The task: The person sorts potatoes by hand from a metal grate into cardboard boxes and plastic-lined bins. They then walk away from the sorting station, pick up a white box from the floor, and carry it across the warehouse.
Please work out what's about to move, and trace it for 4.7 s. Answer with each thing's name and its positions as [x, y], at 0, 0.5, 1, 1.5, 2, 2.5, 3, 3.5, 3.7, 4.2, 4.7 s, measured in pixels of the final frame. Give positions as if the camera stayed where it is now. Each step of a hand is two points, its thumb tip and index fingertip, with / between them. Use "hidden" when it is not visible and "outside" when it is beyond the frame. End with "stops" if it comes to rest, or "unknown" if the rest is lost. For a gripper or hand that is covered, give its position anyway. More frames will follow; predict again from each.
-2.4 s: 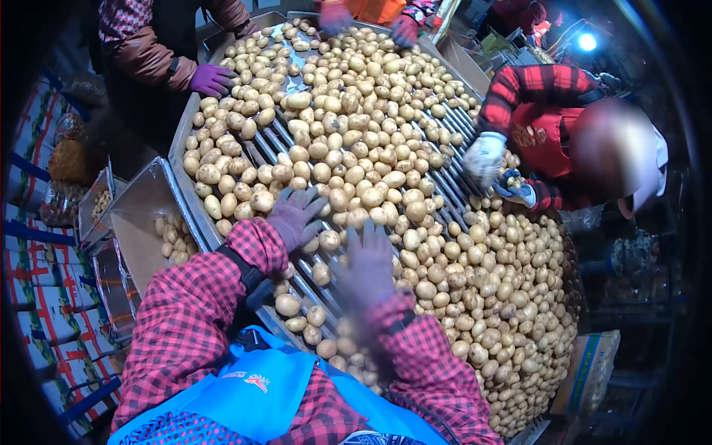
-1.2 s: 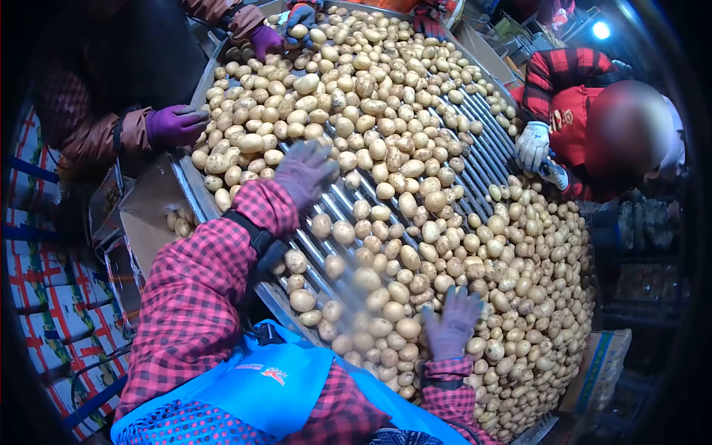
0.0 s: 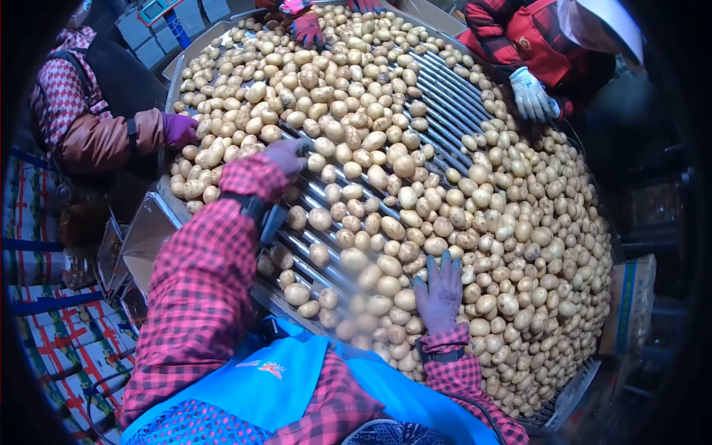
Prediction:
small oval potato: hidden [329, 282] [320, 286] [318, 284] [278, 297] [259, 263] [243, 230] [229, 200] [223, 246] [223, 349] [186, 412]
large round potato: hidden hidden hidden hidden hidden hidden [244, 154] [225, 161] [210, 206] [200, 322] [165, 410]
left hand: [304, 166]/[311, 154] [320, 265]/[343, 259] [322, 279]/[339, 251] [316, 256]/[342, 247] [287, 291]/[300, 263] [280, 275]/[287, 262] [251, 163]/[238, 145] [213, 162]/[234, 168] [199, 221]/[220, 212] [194, 329]/[216, 332] [163, 411]/[167, 407]
right hand: [416, 281]/[432, 259] [385, 210]/[380, 198] [391, 216]/[388, 209] [389, 220]/[390, 203] [317, 248]/[314, 211] [315, 325]/[295, 288] [329, 265]/[334, 224] [349, 283]/[357, 245] [349, 282]/[356, 244] [297, 313]/[286, 283] [284, 334]/[266, 311]

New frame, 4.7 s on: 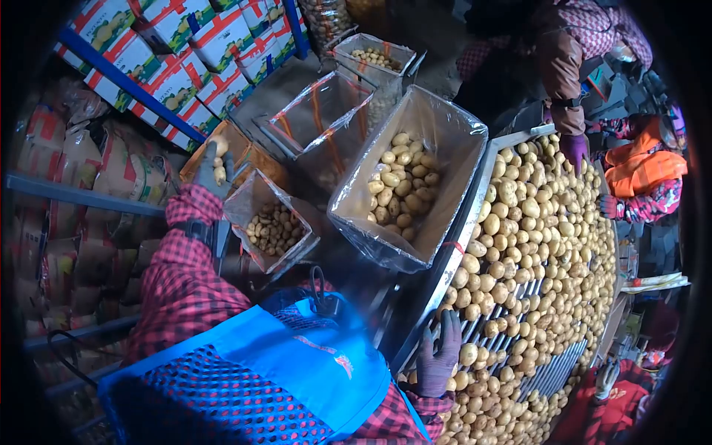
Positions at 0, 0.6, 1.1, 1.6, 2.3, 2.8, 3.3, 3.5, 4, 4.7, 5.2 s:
small oval potato: [220, 175] [347, 209] [373, 78] [401, 180] [464, 286] [495, 294] hidden hidden hidden hidden hidden
yellow potato: hidden hidden hidden hidden hidden hidden hidden hidden hidden [521, 349] [535, 313]
left hand: [218, 144]/[224, 149] [330, 164]/[366, 172] [366, 50]/[385, 65] [399, 120]/[433, 147] [505, 279]/[505, 280] [503, 292]/[523, 280] [521, 352]/[519, 350] [518, 349]/[516, 362] [515, 354]/[517, 357] [516, 353]/[529, 343] [535, 311]/[547, 305]
right hand: [425, 335]/[446, 314] [426, 344]/[445, 325] [428, 349]/[448, 331] [437, 359]/[459, 343] [435, 364]/[459, 352] [456, 441]/outside [520, 374]/[536, 377] [523, 356]/[535, 357] [544, 350]/[550, 354] [527, 374]/[527, 360] [521, 379]/[517, 364]

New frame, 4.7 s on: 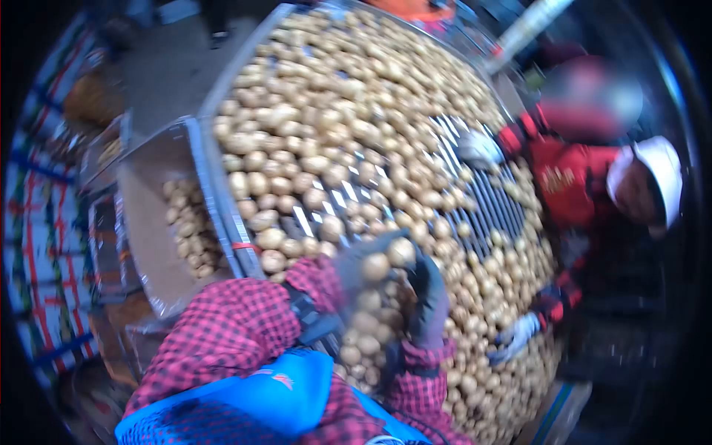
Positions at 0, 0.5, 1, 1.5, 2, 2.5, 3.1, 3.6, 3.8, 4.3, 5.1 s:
yellow potato: [400, 253] [331, 246] hidden hidden hidden hidden hidden hidden hidden hidden hidden
left hand: [394, 265]/[407, 235] [319, 252]/[346, 216] [195, 227]/[190, 210] [274, 241]/[274, 221] [267, 238]/[273, 223] [266, 241]/[266, 224] [267, 240]/[270, 223] [266, 243]/[270, 225] [267, 242]/[269, 225] [260, 250]/[259, 229] outside/[193, 441]
right hand: [431, 272]/[421, 253] [414, 298]/[400, 281] [404, 325]/[403, 304] [448, 366]/[455, 351] [461, 392]/[471, 382] [416, 364]/[434, 352] [393, 370]/[413, 354] [285, 346]/[302, 313] [281, 344]/[296, 313] [284, 340]/[295, 313] [300, 308]/[311, 286]

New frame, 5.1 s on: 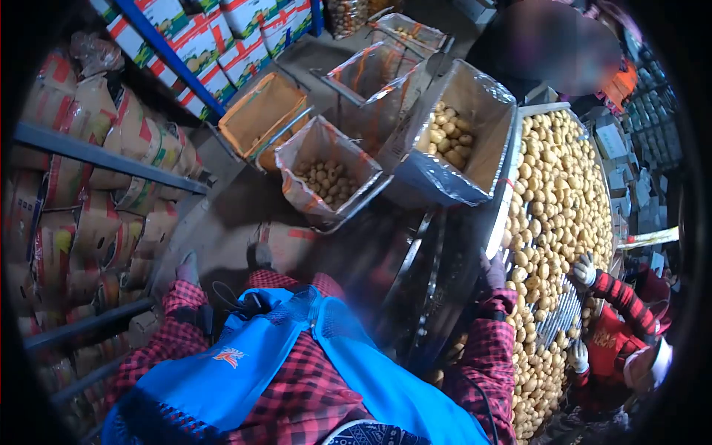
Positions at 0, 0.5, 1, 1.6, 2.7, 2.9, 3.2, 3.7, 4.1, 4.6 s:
left hand: [189, 252]/[191, 250] [166, 216]/[169, 214] [162, 168]/[170, 169] [200, 95]/[203, 98] [266, 39]/[264, 42] [296, 21]/[294, 24] [331, 13]/[331, 17] outside outside outside
right hand: [479, 252]/[489, 248] [348, 222]/[371, 211] [281, 169]/[294, 176] [281, 166]/[296, 173] [254, 83]/[263, 96] [290, 43]/[298, 54] [339, 10]/[350, 19] outside outside outside

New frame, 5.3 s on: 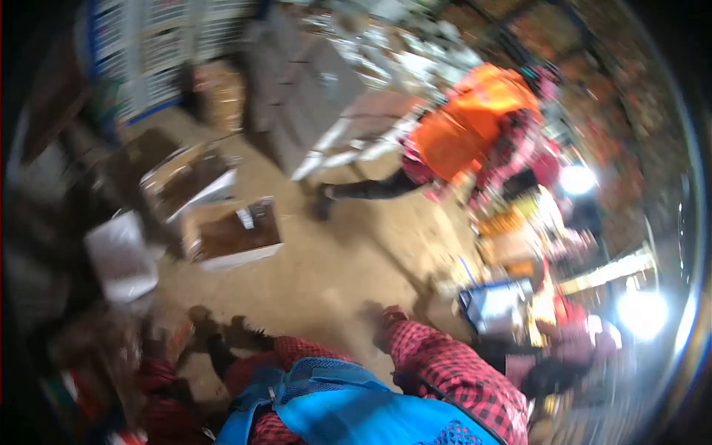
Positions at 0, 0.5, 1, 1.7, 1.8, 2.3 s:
white cardboard box with plastic liner: [120, 258] [132, 258] [122, 251] [295, 239] [324, 253] [398, 273]
left hand: [157, 321]/[146, 308] [116, 235]/[113, 223] [110, 227]/[109, 211] [276, 259]/[262, 237] [303, 277]/[284, 250] [393, 307]/[387, 294]
right hand: [365, 322]/[365, 309] [380, 424]/[385, 423] [345, 432]/[346, 423] [339, 434]/[337, 430] [346, 427]/[344, 424] [408, 385]/[405, 382]

